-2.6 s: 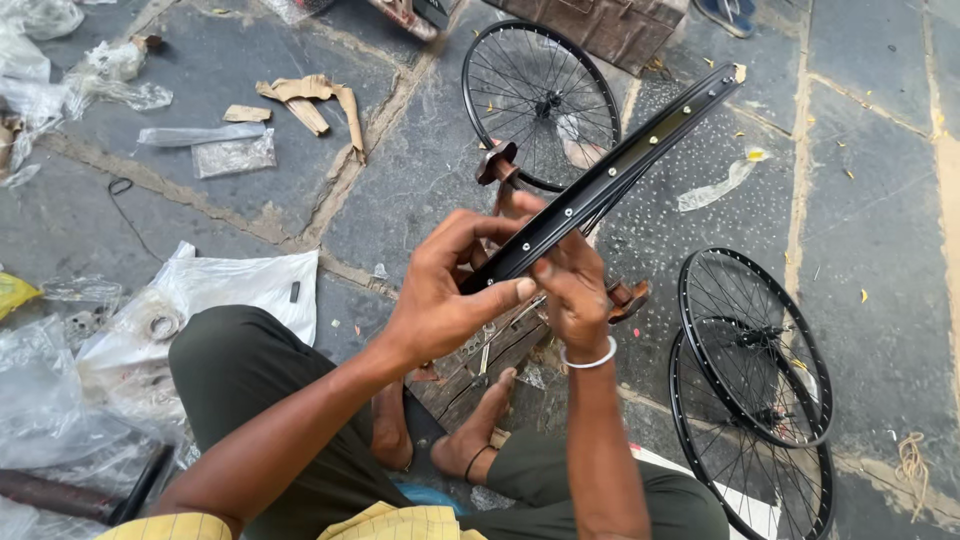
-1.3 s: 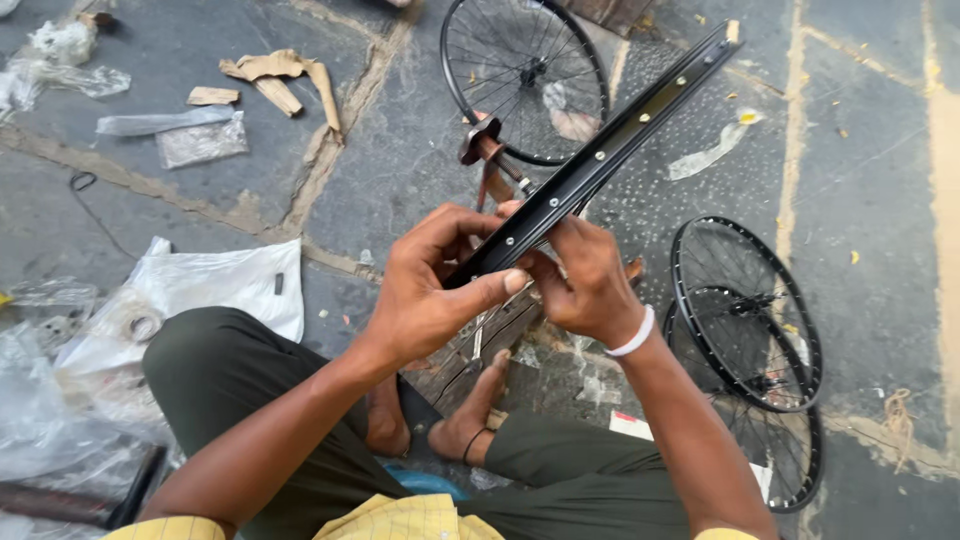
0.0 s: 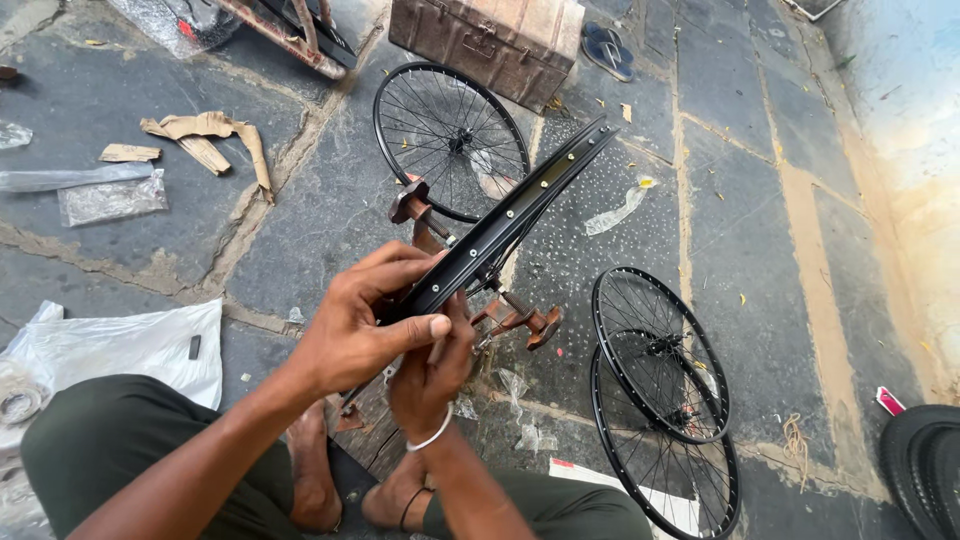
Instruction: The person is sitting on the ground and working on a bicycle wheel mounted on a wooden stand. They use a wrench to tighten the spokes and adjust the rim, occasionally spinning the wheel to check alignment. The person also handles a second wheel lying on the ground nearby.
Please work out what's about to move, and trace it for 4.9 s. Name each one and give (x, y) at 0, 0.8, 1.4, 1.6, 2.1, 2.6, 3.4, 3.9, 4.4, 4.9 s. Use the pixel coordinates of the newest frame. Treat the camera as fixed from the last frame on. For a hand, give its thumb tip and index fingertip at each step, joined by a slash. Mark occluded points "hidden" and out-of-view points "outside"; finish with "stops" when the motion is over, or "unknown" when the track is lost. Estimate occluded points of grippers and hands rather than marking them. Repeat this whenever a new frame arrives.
black spoked bicycle wheel: (502, 225) (516, 235) (520, 236) (518, 239) (519, 240) (513, 235) (517, 231) (520, 228) (515, 231) (523, 232)
left hand: (444, 329)/(446, 263) (466, 328)/(447, 267) (463, 335)/(449, 272) (462, 338)/(448, 276) (459, 345)/(447, 293) (457, 331)/(441, 276) (456, 339)/(433, 282) (455, 343)/(444, 274) (448, 348)/(424, 299) (453, 347)/(446, 278)
right hand: (426, 323)/(446, 295) (456, 296)/(472, 268) (468, 317)/(465, 260) (458, 323)/(458, 269) (463, 318)/(447, 271) (453, 319)/(472, 275) (457, 313)/(465, 288) (455, 332)/(471, 300) (466, 319)/(436, 284) (444, 330)/(457, 306)

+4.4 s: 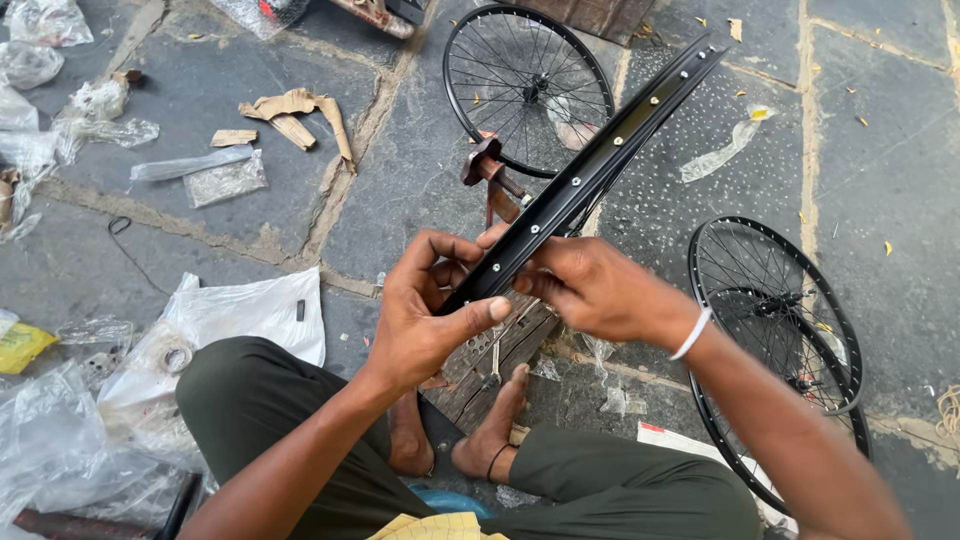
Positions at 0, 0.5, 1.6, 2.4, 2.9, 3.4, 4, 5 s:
black spoked bicycle wheel: (578, 183) (586, 183) (588, 176) (515, 224) (515, 224) (514, 226) (514, 220) (511, 227)
small round metal spoke wrench: hidden hidden hidden (512, 381) (456, 326) (463, 332) stops
left hand: (503, 307)/(480, 258) (507, 306)/(500, 236) (535, 279)/(526, 186) (371, 255)/(387, 267) (374, 334)/(380, 344) (421, 360)/(404, 324) (421, 350)/(407, 341) (421, 359)/(411, 348)
right hand: (523, 278)/(492, 242) (500, 289)/(513, 264) (555, 262)/(560, 251) (512, 394)/(508, 388) (455, 338)/(461, 328) stops

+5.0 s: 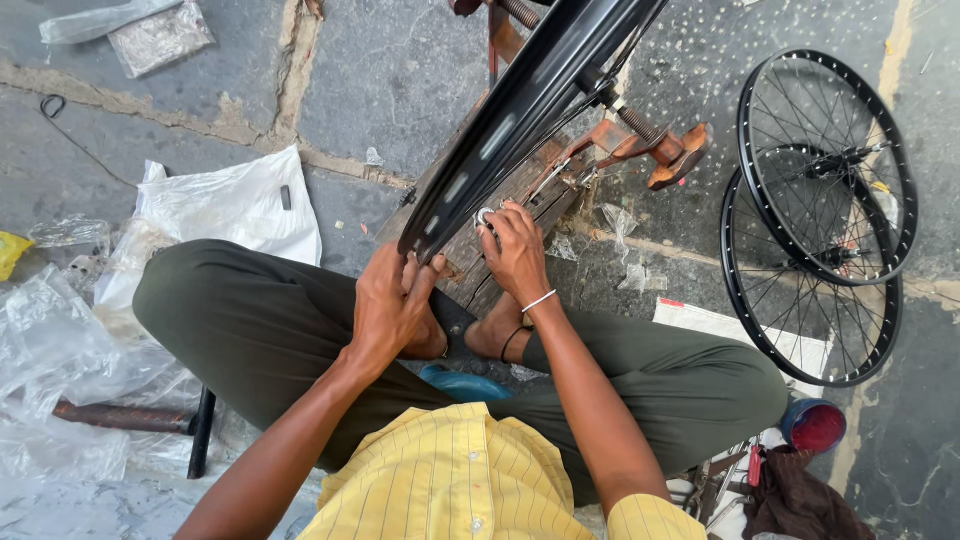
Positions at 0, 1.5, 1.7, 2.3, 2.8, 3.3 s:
black spoked bicycle wheel: (543, 87) (599, 22) (588, 40) (599, 99) (589, 107) (573, 109)
small round metal spoke wrench: (485, 219) hidden hidden (465, 266) (453, 254) hidden
left hand: (438, 263)/(425, 249) (381, 170)/(420, 146) (390, 170)/(433, 167) (456, 216)/(472, 221) (449, 219)/(482, 229) (463, 253)/(438, 261)
right hand: (484, 229)/(489, 216) (486, 189)/(480, 127) (460, 221)/(448, 181) (445, 288)/(468, 248) (445, 283)/(446, 258) (445, 282)/(448, 257)

